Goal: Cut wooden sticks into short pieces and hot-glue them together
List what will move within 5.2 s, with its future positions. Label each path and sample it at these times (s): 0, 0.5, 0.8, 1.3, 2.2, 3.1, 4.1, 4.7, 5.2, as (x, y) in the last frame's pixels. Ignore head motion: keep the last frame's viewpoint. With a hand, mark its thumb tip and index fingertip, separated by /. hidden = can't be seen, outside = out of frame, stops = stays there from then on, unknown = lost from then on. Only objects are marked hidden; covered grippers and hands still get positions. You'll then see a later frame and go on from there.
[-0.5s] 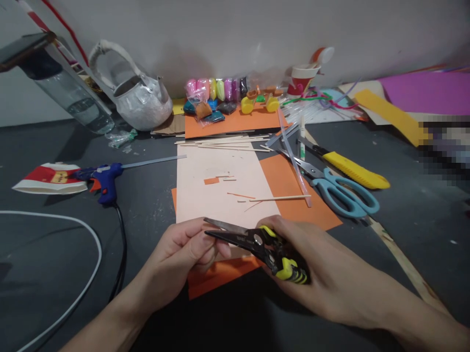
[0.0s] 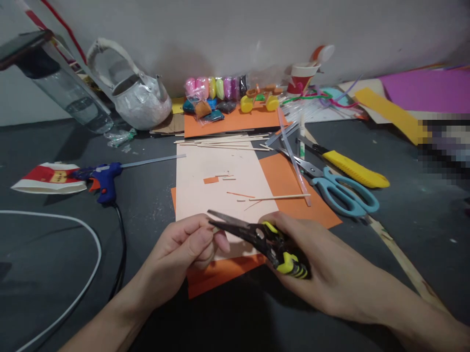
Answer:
black and yellow snips: (264, 240) (268, 234) (261, 241) (261, 242) (262, 240) (261, 237) (264, 235) (266, 247) (267, 221)
pair of short wooden stick pieces: (213, 228) (216, 233) (203, 230) (205, 229) (210, 226) (209, 226) (210, 223) (209, 234) (200, 231)
left hand: (211, 224)/(225, 250) (214, 228)/(226, 249) (215, 228)/(217, 237) (216, 228)/(214, 238) (212, 227)/(217, 234) (213, 226)/(225, 232) (209, 221)/(220, 233) (217, 232)/(222, 254) (201, 209)/(210, 210)
right hand: (277, 259)/(265, 245) (277, 253)/(269, 242) (277, 261)/(263, 244) (275, 257)/(263, 244) (272, 256)/(264, 241) (271, 250)/(262, 232) (272, 252)/(263, 232) (280, 261)/(269, 248) (272, 235)/(275, 224)

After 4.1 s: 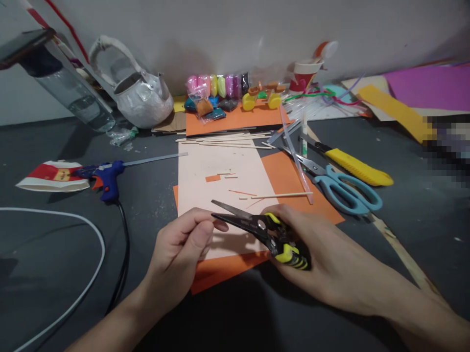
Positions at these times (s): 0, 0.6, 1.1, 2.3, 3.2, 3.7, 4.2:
black and yellow snips: (266, 232) (268, 244) (269, 219) (310, 255) stops
pair of short wooden stick pieces: (212, 220) (212, 231) (202, 228) (258, 221) (261, 224) (274, 222) (269, 224)
left hand: (211, 219)/(222, 230) (220, 229)/(225, 250) (204, 207)/(212, 207) (252, 194)/(277, 194) (254, 196)/(282, 197) (273, 206)/(305, 212) (269, 203)/(295, 206)
right hand: (274, 250)/(265, 230) (282, 258)/(271, 245) (273, 233)/(277, 222) (264, 233)/(270, 243) (265, 235)/(255, 221) (271, 234)/(260, 209) (262, 229)/(257, 211)

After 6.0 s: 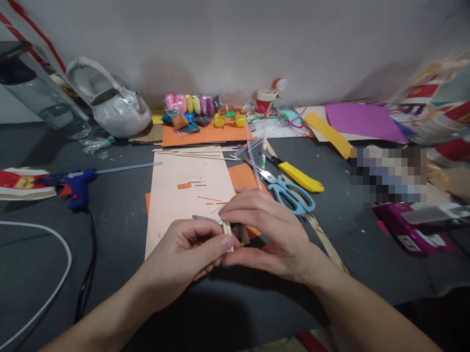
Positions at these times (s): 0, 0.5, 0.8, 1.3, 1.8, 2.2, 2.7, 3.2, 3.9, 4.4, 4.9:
black and yellow snips: (239, 235) (239, 235) (239, 235) (239, 235) (239, 235) (239, 235) (239, 235) (227, 230) (231, 215) (237, 195) (260, 184)
pair of short wooden stick pieces: (228, 237) (230, 240) (229, 239) (210, 213) (204, 205) (222, 224) (192, 210) (180, 227) hidden hidden hidden
long wooden stick: hidden hidden hidden (230, 204) (245, 183) (245, 206) (226, 215) (203, 222) (166, 188) (182, 202) (224, 235)
left hand: (239, 236)/(231, 258) (231, 230)/(225, 262) (236, 235)/(236, 252) (217, 209)/(222, 221) (214, 203)/(217, 213) (230, 225)/(231, 239) (210, 206)/(210, 212) (206, 217)/(212, 224) (158, 190)/(177, 194) (178, 204)/(190, 217) (220, 235)/(225, 251)
right hand: (223, 266)/(222, 221) (222, 264)/(221, 227) (220, 256)/(221, 228) (238, 198)/(240, 209) (243, 190)/(247, 194) (241, 192)/(244, 205) (231, 222)/(231, 231) (225, 236)/(224, 229) (241, 233)/(231, 204) (270, 207)/(225, 191) (251, 227)/(224, 184)

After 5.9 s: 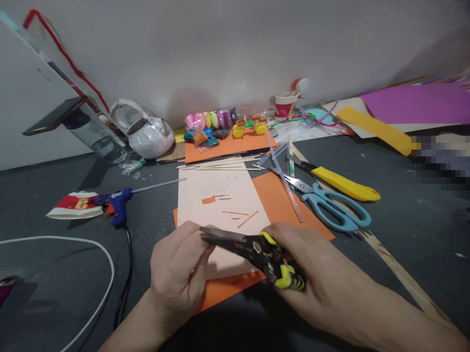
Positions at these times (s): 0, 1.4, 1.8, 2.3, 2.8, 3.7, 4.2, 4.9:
long wooden stick: hidden hidden (215, 232) (211, 232) (208, 232) (203, 237) (199, 240) (199, 237)
left hand: (206, 239)/(218, 250) (204, 234)/(216, 243) (208, 235)/(223, 240) (210, 235)/(221, 249) (210, 234)/(215, 251) (209, 234)/(220, 254) (212, 236)/(224, 260) (212, 231)/(222, 254)
right hand: (276, 267)/(268, 260) (269, 265)/(268, 263) (266, 264)/(263, 255) (273, 258)/(271, 258) (271, 260)/(270, 254) (271, 260)/(274, 256) (276, 261)/(276, 257) (276, 259)/(276, 256)

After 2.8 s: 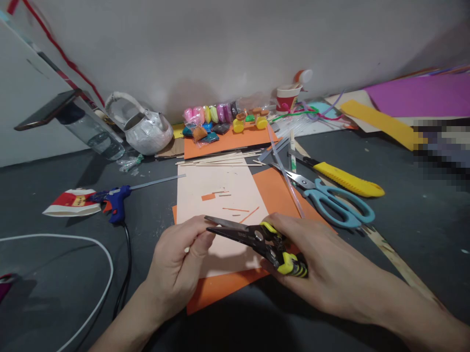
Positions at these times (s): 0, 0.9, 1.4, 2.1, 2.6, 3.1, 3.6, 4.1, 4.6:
black and yellow snips: (263, 242) (264, 244) (266, 244) (266, 243) (265, 244) (265, 241) (270, 236) (269, 235) (264, 242)
long wooden stick: (209, 229) (203, 235) (199, 237) (198, 235) (200, 234) (200, 233) (203, 236) (202, 233) (198, 235)
left hand: (211, 231)/(216, 249) (209, 231)/(220, 252) (212, 233)/(224, 258) (212, 228)/(223, 251) (214, 230)/(225, 255) (212, 228)/(227, 251) (210, 229)/(223, 255) (206, 228)/(219, 251) (212, 231)/(225, 237)

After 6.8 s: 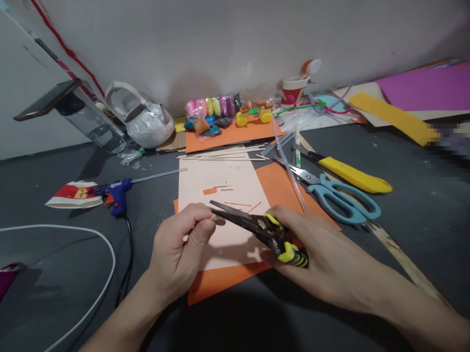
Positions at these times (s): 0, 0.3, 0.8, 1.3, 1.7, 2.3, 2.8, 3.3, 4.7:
black and yellow snips: (266, 231) (265, 235) (266, 236) (269, 216) (270, 218) (277, 215) stops
pair of short wooden stick pieces: hidden hidden hidden hidden hidden (229, 235) (234, 238) hidden (267, 268)
long wooden stick: (206, 222) (203, 227) (201, 227) (200, 221) (211, 256) (236, 232) (237, 235) (249, 237) (276, 222)
left hand: (212, 221)/(222, 227) (215, 224)/(230, 235) (211, 222)/(225, 246) (207, 214)/(224, 226) (216, 207)/(220, 230) (236, 216)/(243, 217) (233, 215)/(250, 209) (240, 221)/(244, 241) (272, 276)/(261, 288)
right hand: (269, 249)/(271, 239) (270, 248)/(271, 240) (270, 250)/(271, 239) (269, 232)/(282, 228) (273, 231)/(289, 225) (246, 238)/(244, 242) (245, 241)/(239, 241) (262, 238)/(265, 246) (266, 252)/(276, 257)

